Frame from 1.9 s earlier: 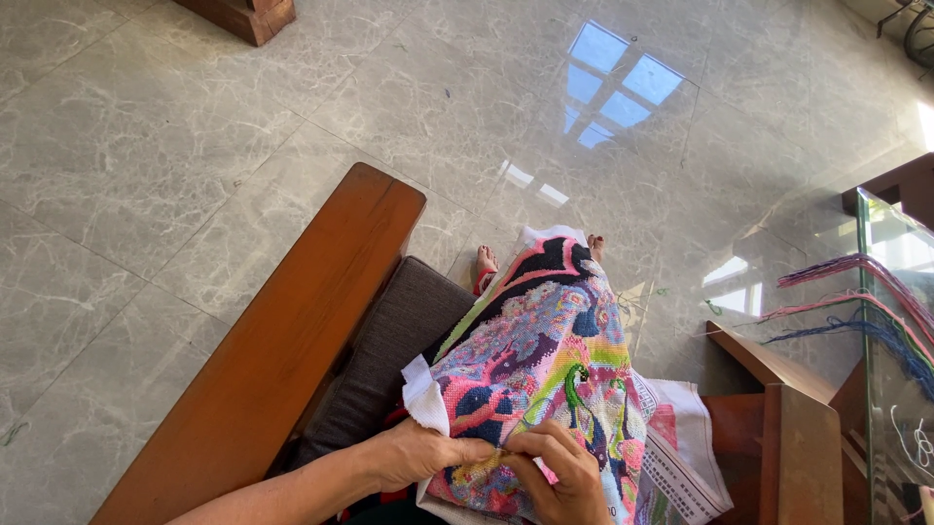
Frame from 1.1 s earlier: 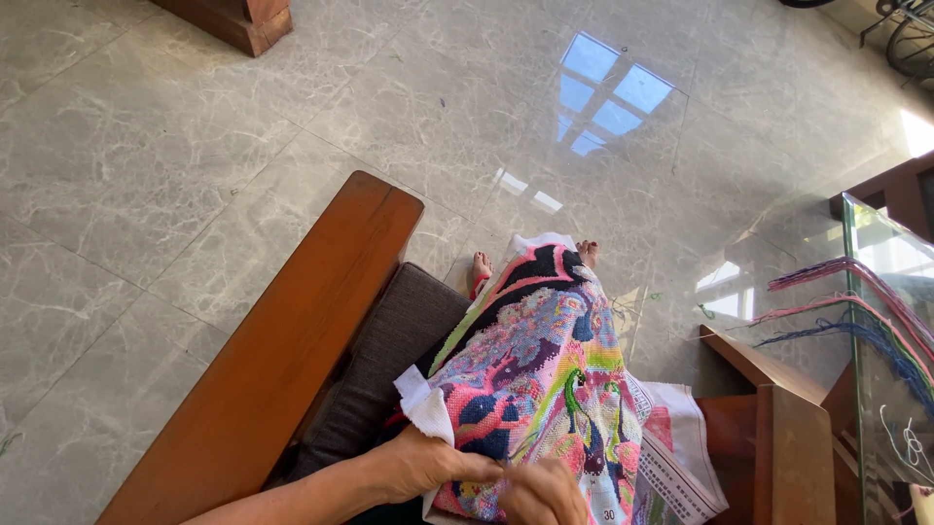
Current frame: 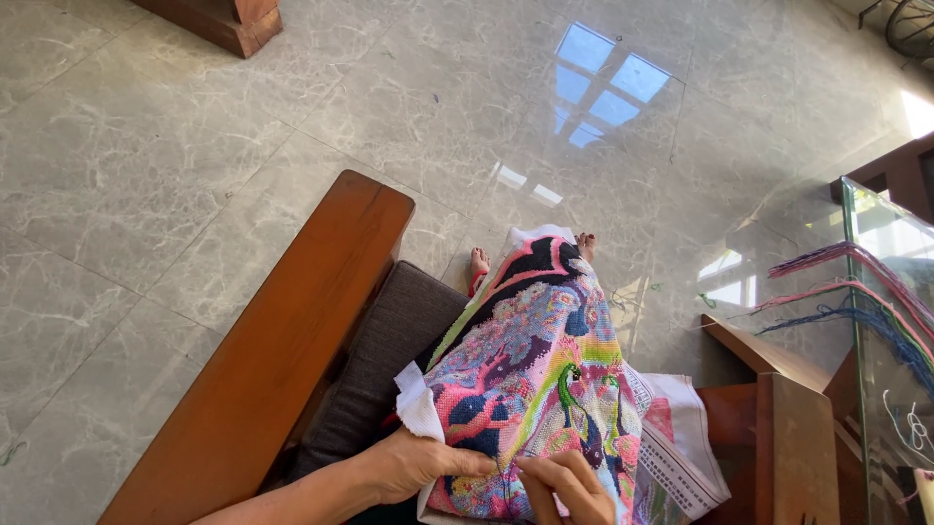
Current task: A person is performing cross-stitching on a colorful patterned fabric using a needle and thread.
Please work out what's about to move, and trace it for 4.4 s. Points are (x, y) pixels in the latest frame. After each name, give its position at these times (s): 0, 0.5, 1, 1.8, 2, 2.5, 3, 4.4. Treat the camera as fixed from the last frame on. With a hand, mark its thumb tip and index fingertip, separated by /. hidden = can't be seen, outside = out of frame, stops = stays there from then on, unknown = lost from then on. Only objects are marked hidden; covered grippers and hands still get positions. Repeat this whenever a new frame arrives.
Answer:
right hand: (517, 470)/(517, 458) (506, 463)/(505, 455) (507, 463)/(508, 455) (512, 465)/(513, 461) (507, 465)/(508, 459) (506, 462)/(507, 462) (504, 461)/(505, 461) (498, 462)/(504, 459)

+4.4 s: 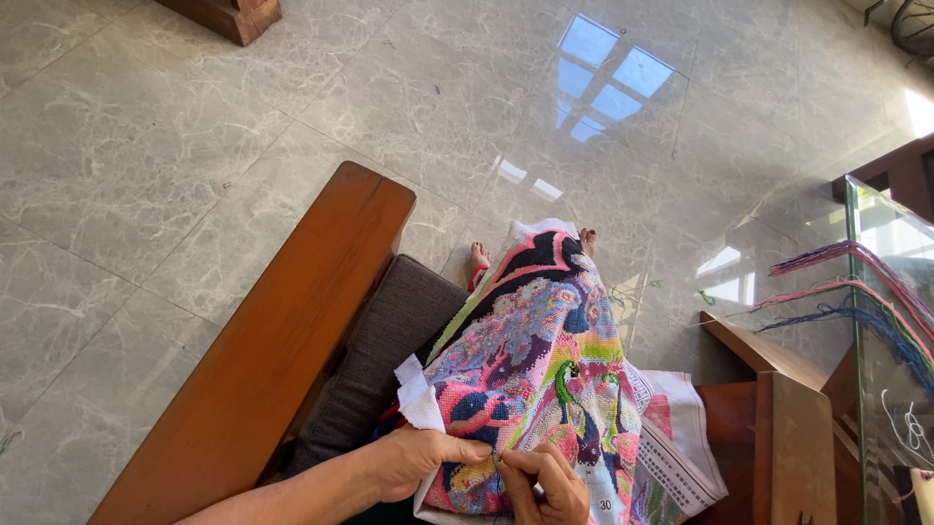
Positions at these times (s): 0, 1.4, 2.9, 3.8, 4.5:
needle with dark thread: (498, 456) (500, 460) (684, 510) (505, 456) (498, 456)
left hand: (493, 452)/(502, 438) (494, 466)/(509, 443) (494, 466)/(508, 426) (497, 456)/(504, 416) (495, 457)/(508, 435)
right hand: (499, 459)/(504, 456) (506, 459)/(513, 476) (693, 514)/(697, 497) (511, 461)/(510, 452) (509, 458)/(503, 457)

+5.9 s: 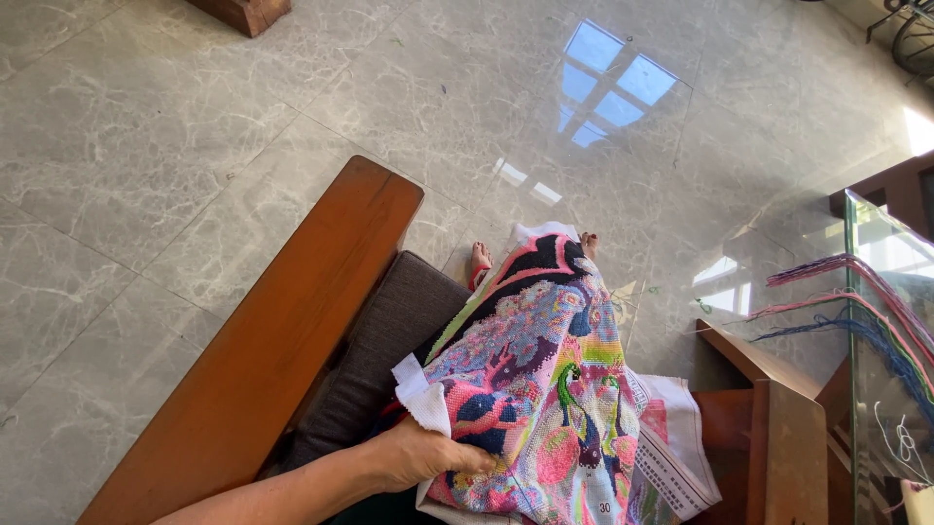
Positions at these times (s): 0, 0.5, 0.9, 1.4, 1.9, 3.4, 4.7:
needle with dark thread: hidden (555, 494) (508, 457) (506, 459) (502, 457) (550, 448) (505, 458)
left hand: (499, 465)/(515, 421) (500, 460)/(509, 409) (501, 459)/(508, 432) (504, 465)/(503, 447) (500, 453)/(503, 438) stops

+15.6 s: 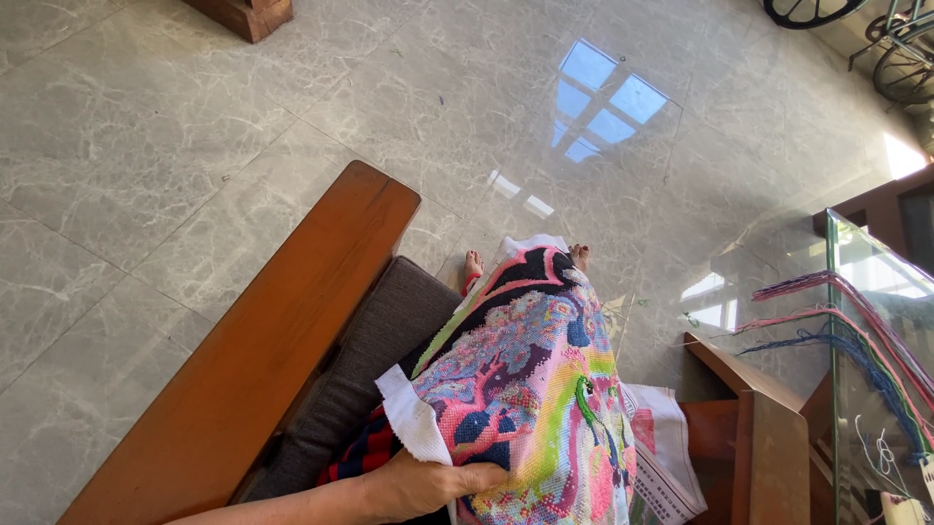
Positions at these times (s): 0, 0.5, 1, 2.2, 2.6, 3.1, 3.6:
needle with dark thread: hidden hidden (528, 454) (694, 309) (549, 404) (494, 436) (491, 439)
left hand: (512, 471)/(514, 423) (500, 445)/(499, 408) (500, 445)/(493, 443) (462, 455)/(478, 448) (486, 440)/(492, 396) (490, 437)/(492, 405) (494, 435)/(492, 396)

